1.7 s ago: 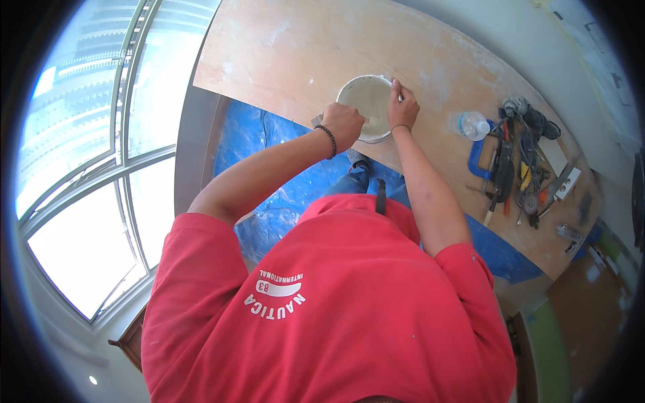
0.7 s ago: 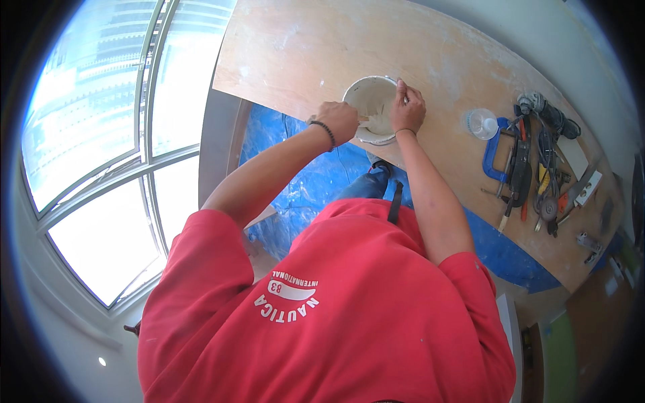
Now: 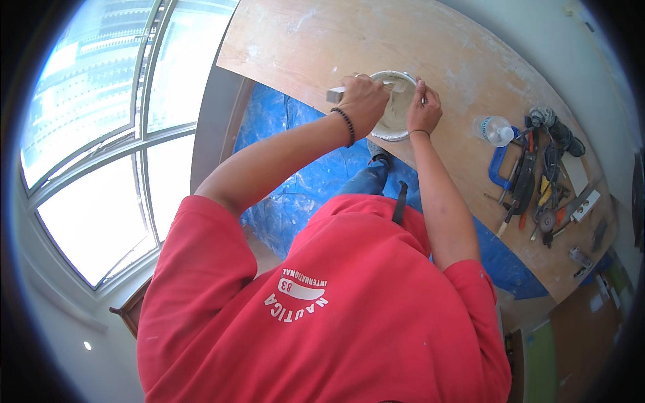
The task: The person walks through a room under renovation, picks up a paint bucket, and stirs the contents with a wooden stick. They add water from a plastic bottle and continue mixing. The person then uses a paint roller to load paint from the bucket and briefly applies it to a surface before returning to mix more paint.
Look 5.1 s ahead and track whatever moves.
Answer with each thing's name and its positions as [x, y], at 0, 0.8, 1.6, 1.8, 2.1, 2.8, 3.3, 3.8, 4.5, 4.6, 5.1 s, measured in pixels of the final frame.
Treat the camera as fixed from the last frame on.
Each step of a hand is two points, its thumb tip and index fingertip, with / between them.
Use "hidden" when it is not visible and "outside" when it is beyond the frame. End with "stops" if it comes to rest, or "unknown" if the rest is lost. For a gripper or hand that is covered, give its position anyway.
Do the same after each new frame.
flat wooden stirring stick: [341, 95] [360, 97] [380, 123] [375, 109] [362, 94] [390, 105] [336, 113] [380, 105] [345, 99] [339, 96] [377, 108]
left hand: [375, 101]/[371, 96] [369, 111]/[373, 102] [371, 122]/[369, 128] [359, 115]/[364, 112] [344, 108]/[354, 94] [375, 121]/[377, 117] [372, 116]/[368, 117] [371, 109]/[363, 106] [368, 106]/[369, 96] [368, 107]/[368, 101] [364, 113]/[363, 117]
right hand: [420, 81]/[416, 78] [418, 79]/[417, 81] [423, 84]/[416, 80] [429, 85]/[419, 81] [436, 85]/[423, 81] [426, 84]/[421, 82] [422, 83]/[419, 80] stops

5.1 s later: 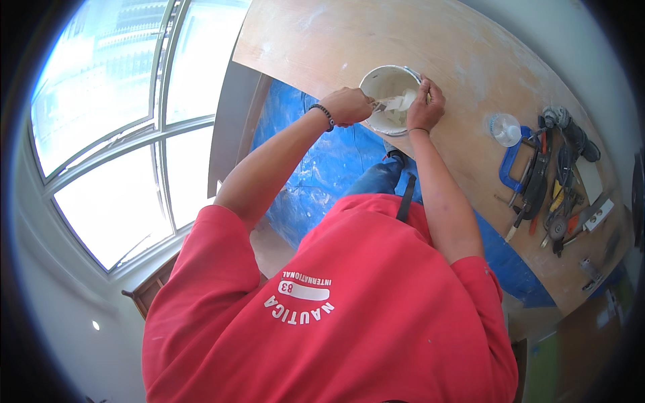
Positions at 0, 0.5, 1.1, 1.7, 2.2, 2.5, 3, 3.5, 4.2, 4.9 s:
flat wooden stirring stick: [385, 104] [368, 97] [373, 112] stops
small paintbrush with dark handle: hidden hidden hidden [216, 223] [216, 223] [216, 223] [216, 223] [222, 219] [222, 244] [218, 251]
left hand: [370, 109]/[370, 113] [354, 114]/[355, 109] [340, 186]/[337, 169] [320, 240]/[326, 243] [250, 228]/[252, 225] [227, 244]/[227, 243] [217, 228]/[216, 223] [223, 224]/[222, 221] [225, 248]/[226, 249] [220, 253]/[222, 256]
right hand: [426, 81]/[421, 75] [435, 82]/[427, 75] [443, 85]/[445, 74] [348, 168]/[347, 158] [334, 151]/[337, 144] [269, 151]/[267, 141] [229, 202]/[219, 190] [237, 208]/[225, 191] [220, 215]/[216, 207] [228, 220]/[217, 205]

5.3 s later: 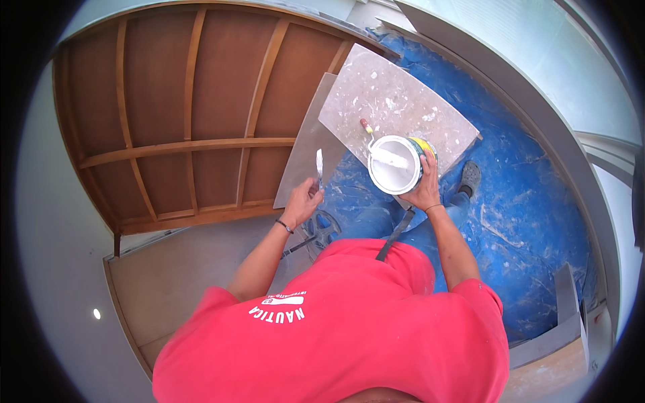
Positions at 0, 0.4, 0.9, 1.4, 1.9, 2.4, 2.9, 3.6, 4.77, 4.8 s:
white-rimmed paint can with yellow label: [399, 163] [393, 161] [368, 203] [368, 334] [354, 388] outside outside stops
small paint roller: [371, 145] [370, 143] [368, 167] [374, 275] [409, 389] outside outside outside outside outside
small paintbrush with dark handle: [319, 175] [378, 113] [366, 134] [397, 292] [413, 389] outside outside outside outside outside
left hand: [323, 192]/[319, 187] [373, 125]/[370, 118] [360, 149]/[363, 143] [377, 279]/[388, 270] [404, 379]/[408, 373] outside outside outside outside outside
right hand: [399, 188]/[423, 155] [398, 189]/[426, 153] [372, 221]/[405, 210] [363, 303]/[385, 343] [360, 370]/[356, 381] [400, 394]/outside [420, 396]/[420, 402] outside outside outside

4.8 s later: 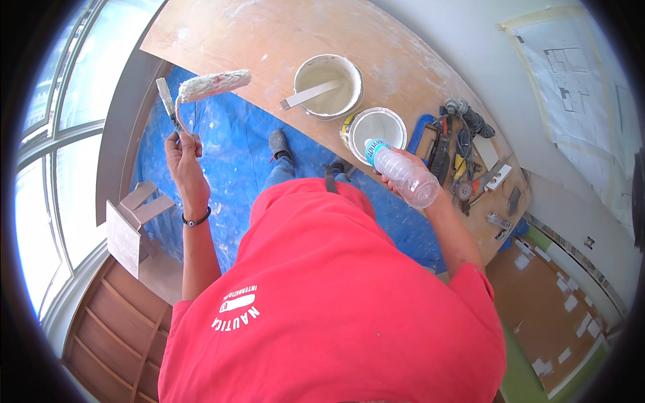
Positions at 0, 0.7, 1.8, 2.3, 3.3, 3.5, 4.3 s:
small paint roller: [178, 109] [185, 105] [189, 107] [194, 105] [224, 95] [247, 93] [404, 57]
small paintbrush with dark handle: [171, 110] [177, 105] [180, 105] [185, 103] [214, 91] [235, 85] [395, 51]
clear plastic water bottle: [402, 173] [405, 171] [405, 180] [401, 184] [434, 94] [414, 84] [412, 81]
left hand: [183, 132]/[189, 132] [188, 127]/[194, 128] [191, 128]/[197, 129] [195, 127]/[201, 128] [225, 120]/[230, 122] [248, 120]/[251, 121] [385, 79]/[388, 83]
right hand: [396, 145]/[381, 160] [397, 147]/[381, 162] [401, 155]/[383, 171] [394, 158]/[380, 174] [414, 98]/[438, 80] [397, 86]/[420, 74] [370, 134]/[367, 113]

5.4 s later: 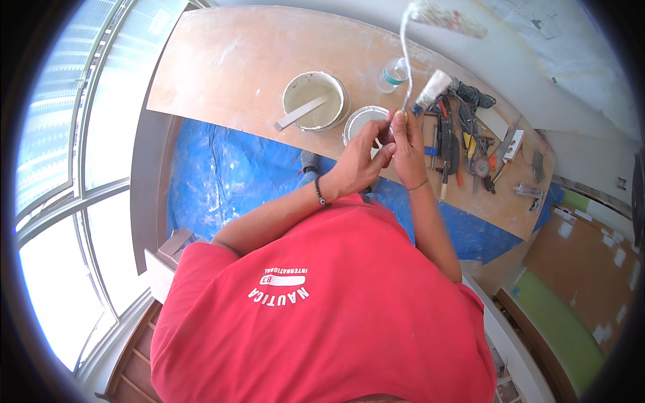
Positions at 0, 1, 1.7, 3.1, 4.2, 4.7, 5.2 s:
small paint roller: [407, 60] [380, 137] [370, 138] [366, 135] [365, 144] [361, 123] [372, 139]
small paintbrush with dark handle: [425, 98] [407, 140] stops
left hand: [390, 141]/[389, 124] [362, 150]/[362, 147] [351, 144]/[357, 141] [356, 146]/[358, 144] [349, 141]/[359, 141] [347, 141]/[351, 140] [353, 140]/[355, 139]
right hand: [396, 116]/[384, 116] [393, 138]/[393, 134] stops

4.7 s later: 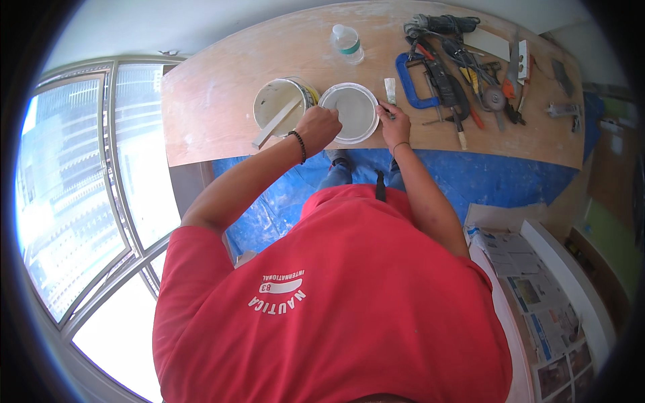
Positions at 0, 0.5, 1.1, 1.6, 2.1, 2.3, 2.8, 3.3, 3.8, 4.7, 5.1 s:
small paint roller: [336, 106] [352, 117] [344, 112] [353, 111] [327, 111] [315, 118] [316, 126] [297, 124] [272, 124] [234, 125] [222, 126]
left hand: [328, 129]/[333, 127] [332, 127]/[336, 124] [329, 124]/[329, 121] [331, 125]/[338, 118] [302, 133]/[305, 117] [284, 156]/[284, 145] [294, 176]/[297, 165] [285, 186]/[283, 175] [273, 182]/[273, 175] [236, 156]/[238, 148] [226, 157]/[226, 149]

